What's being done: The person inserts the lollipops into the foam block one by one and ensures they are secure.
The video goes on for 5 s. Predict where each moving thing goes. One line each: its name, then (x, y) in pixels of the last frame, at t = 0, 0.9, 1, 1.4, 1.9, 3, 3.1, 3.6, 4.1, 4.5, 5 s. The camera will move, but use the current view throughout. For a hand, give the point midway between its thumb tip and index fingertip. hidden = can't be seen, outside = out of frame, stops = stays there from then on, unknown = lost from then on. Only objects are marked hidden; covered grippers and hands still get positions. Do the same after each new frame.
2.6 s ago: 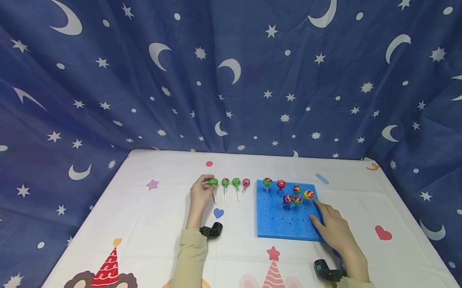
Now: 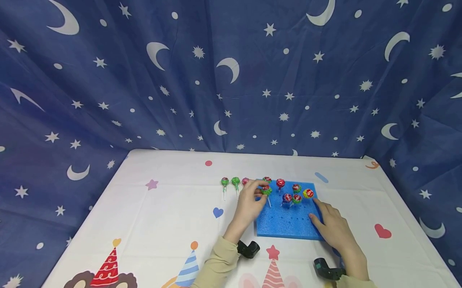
green lollipop: (266, 191) (270, 191) (270, 191) (271, 190) (272, 191) (274, 197) stops
left hand: (267, 190) (270, 191) (270, 191) (272, 191) (273, 192) (275, 198) (275, 197) (270, 193) (258, 186) (245, 181) (229, 179)

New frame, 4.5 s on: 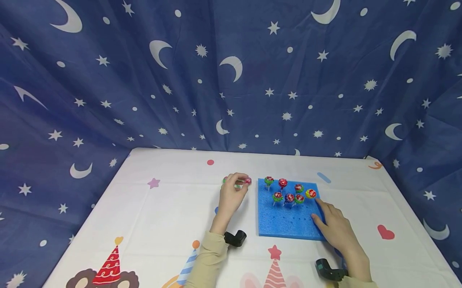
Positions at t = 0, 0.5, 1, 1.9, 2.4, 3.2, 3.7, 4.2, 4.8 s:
green and red lollipop: (224, 180) (224, 180) (224, 180) (226, 181) (226, 182) (235, 185) (248, 195) (266, 200) (288, 204)
left hand: (247, 180) (231, 178) (227, 178) (228, 177) (228, 179) (237, 184) (250, 194) (268, 200) (291, 204)

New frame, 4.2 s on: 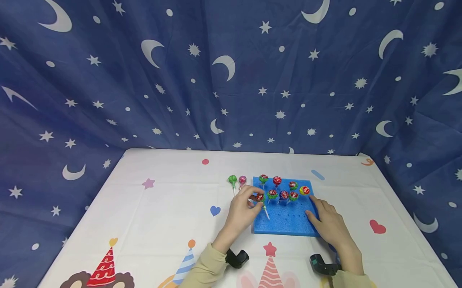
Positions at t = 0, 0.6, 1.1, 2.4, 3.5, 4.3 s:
green and red lollipop: (260, 198) (282, 201) (297, 203) (307, 205) (308, 209) (308, 208)
left hand: (263, 198) (285, 201) (299, 203) (310, 204) (309, 209) (304, 209)

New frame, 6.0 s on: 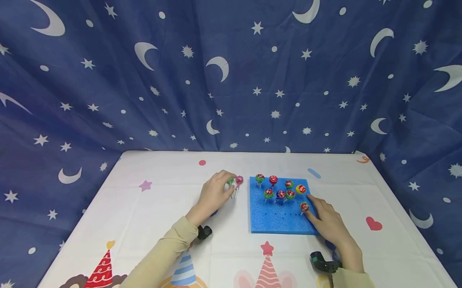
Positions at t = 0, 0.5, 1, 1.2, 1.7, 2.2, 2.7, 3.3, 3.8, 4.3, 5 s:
green lollipop: (230, 181) (230, 181) (229, 178) (229, 178) (229, 179) (228, 182) (236, 189) (258, 198) (276, 204) (283, 200) (285, 202)
left hand: (233, 181) (231, 177) (232, 178) (232, 178) (231, 178) (230, 181) (238, 189) (260, 199) (278, 204) (287, 201) (289, 203)

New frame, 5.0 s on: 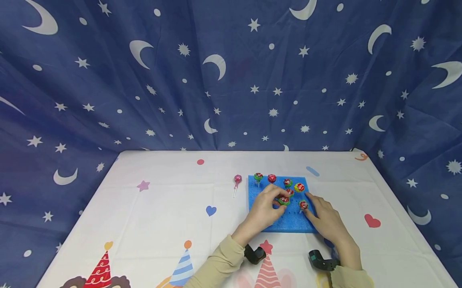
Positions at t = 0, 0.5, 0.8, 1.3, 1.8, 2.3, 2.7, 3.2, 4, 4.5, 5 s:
left hand: (287, 201) (289, 203) (289, 205) (290, 207) (286, 205) (276, 202) (265, 198) (251, 187) (239, 174) stops

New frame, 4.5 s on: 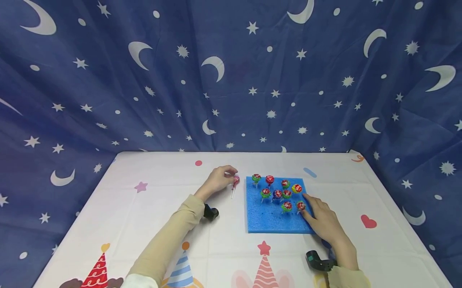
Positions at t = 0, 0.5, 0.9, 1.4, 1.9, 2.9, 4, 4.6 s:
pink lollipop: (236, 179) (236, 179) (236, 179) (236, 178) (238, 183) (257, 197) (263, 201) (263, 205)
left hand: (236, 176) (238, 178) (237, 178) (236, 178) (240, 183) (260, 197) (265, 202) (266, 206)

